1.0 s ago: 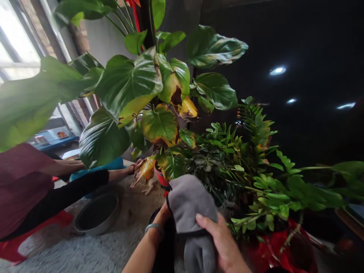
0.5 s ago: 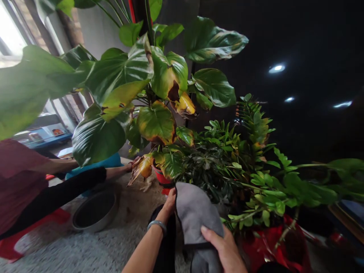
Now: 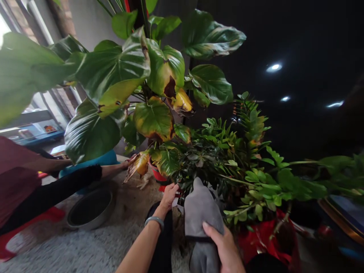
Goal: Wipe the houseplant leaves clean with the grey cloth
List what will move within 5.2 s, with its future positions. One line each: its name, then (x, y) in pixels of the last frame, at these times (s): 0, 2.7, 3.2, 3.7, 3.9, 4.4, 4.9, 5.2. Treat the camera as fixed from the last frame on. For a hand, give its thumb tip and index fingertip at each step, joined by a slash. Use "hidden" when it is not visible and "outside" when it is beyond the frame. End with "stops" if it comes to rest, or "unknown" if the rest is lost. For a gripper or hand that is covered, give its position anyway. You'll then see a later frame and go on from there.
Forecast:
grey cloth: (202, 220) (184, 174) (186, 189) (183, 204) (208, 162) (214, 191) (192, 209) (189, 195)
left hand: (183, 182)/(181, 188) (176, 188)/(175, 194) (176, 186)/(176, 190) (176, 191)/(174, 197) (175, 190)/(176, 196) stops
right hand: (209, 215)/(209, 212) (185, 177)/(190, 175) (189, 187)/(195, 184) (189, 206)/(195, 201) (205, 173)/(215, 171) (214, 194)/(220, 188) (199, 212)/(204, 204) (188, 201)/(192, 196)

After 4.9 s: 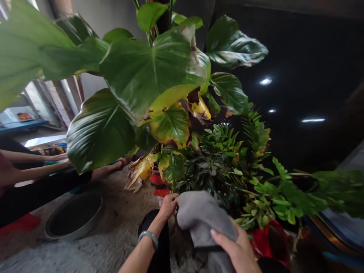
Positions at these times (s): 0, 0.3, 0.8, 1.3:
grey cloth: (205, 222) (199, 206) (208, 198) (210, 195)
left hand: (182, 197)/(178, 205) (182, 197)/(179, 203) (187, 197)/(185, 202) (190, 197)/(189, 196)
right hand: (214, 227)/(216, 216) (200, 214)/(201, 207) (209, 209)/(212, 202) (214, 205)/(215, 200)

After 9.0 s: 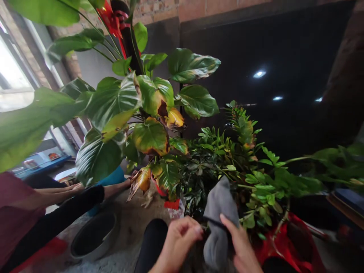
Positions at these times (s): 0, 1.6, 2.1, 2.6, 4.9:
grey cloth: (220, 216) (192, 211) (187, 214) (183, 216) (203, 202)
left hand: (194, 230)/(194, 242) (174, 199)/(178, 197) (177, 202)/(181, 204) (179, 209)/(180, 206) (179, 201)/(181, 197)
right hand: (223, 213)/(222, 214) (191, 216)/(193, 210) unknown

